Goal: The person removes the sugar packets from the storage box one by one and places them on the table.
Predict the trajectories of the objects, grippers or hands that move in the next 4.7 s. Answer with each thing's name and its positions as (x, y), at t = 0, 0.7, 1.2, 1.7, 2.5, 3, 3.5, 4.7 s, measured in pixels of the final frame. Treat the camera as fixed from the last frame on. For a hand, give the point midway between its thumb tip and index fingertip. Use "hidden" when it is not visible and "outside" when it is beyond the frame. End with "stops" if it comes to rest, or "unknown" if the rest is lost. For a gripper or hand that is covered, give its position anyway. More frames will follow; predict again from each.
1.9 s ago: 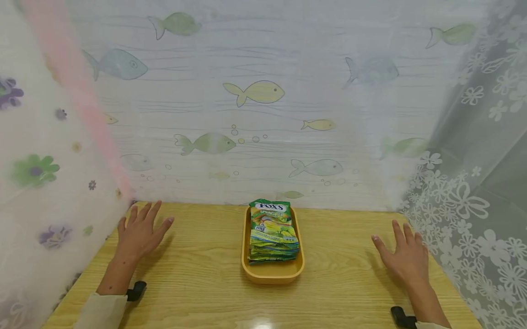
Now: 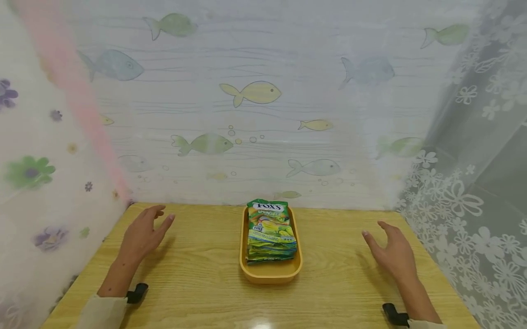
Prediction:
left hand: (167, 211) (185, 214) (195, 215) (215, 215) (236, 210) (244, 210) stops
right hand: (368, 228) (360, 225) (351, 220) (340, 213) (322, 206) (306, 204) (293, 204) (276, 216)

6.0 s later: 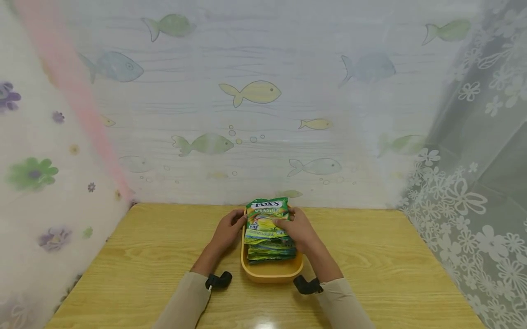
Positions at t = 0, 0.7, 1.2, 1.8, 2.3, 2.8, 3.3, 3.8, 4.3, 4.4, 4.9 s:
green Fox's candy packet: (268, 219) (273, 213) (280, 214) (292, 214) (303, 218) (311, 221) (316, 222) (321, 223) (321, 226) stops
right hand: (279, 213) (283, 209) (291, 208) (304, 209) (314, 213) (323, 215) (329, 216) (334, 217) (333, 220) (333, 220) (335, 224)

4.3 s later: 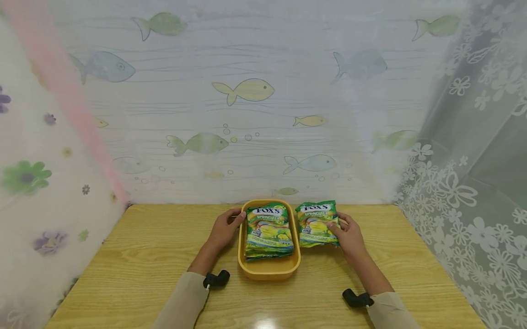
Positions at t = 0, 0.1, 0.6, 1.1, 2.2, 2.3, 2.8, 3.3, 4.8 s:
right hand: (329, 217) (329, 217) (331, 221) (332, 224) (321, 220) (318, 218) (300, 215) (289, 210) (274, 207)

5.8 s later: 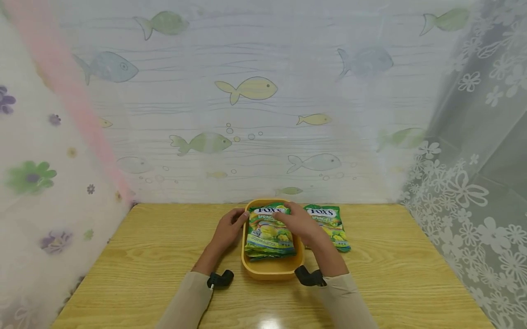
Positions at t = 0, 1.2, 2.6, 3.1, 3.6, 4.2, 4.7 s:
green Fox's candy packet: (271, 227) (269, 223) (272, 221) (282, 216) (293, 212) (306, 213) (317, 214)
right hand: (278, 208) (277, 210) (283, 211) (294, 208) (305, 204) (316, 206) (329, 207)

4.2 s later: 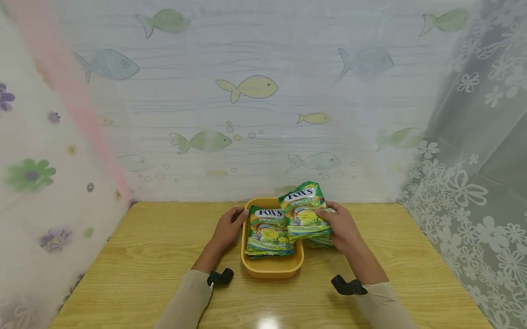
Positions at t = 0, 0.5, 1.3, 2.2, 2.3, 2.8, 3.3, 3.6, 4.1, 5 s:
green Fox's candy packet: (306, 212) (317, 213) (334, 210) (353, 209) (355, 210) (359, 212) (364, 214) (366, 216) (366, 220) (367, 223)
right hand: (316, 205) (329, 206) (347, 204) (369, 207) (370, 207) (374, 209) (380, 213) (382, 214) (381, 216) (388, 215)

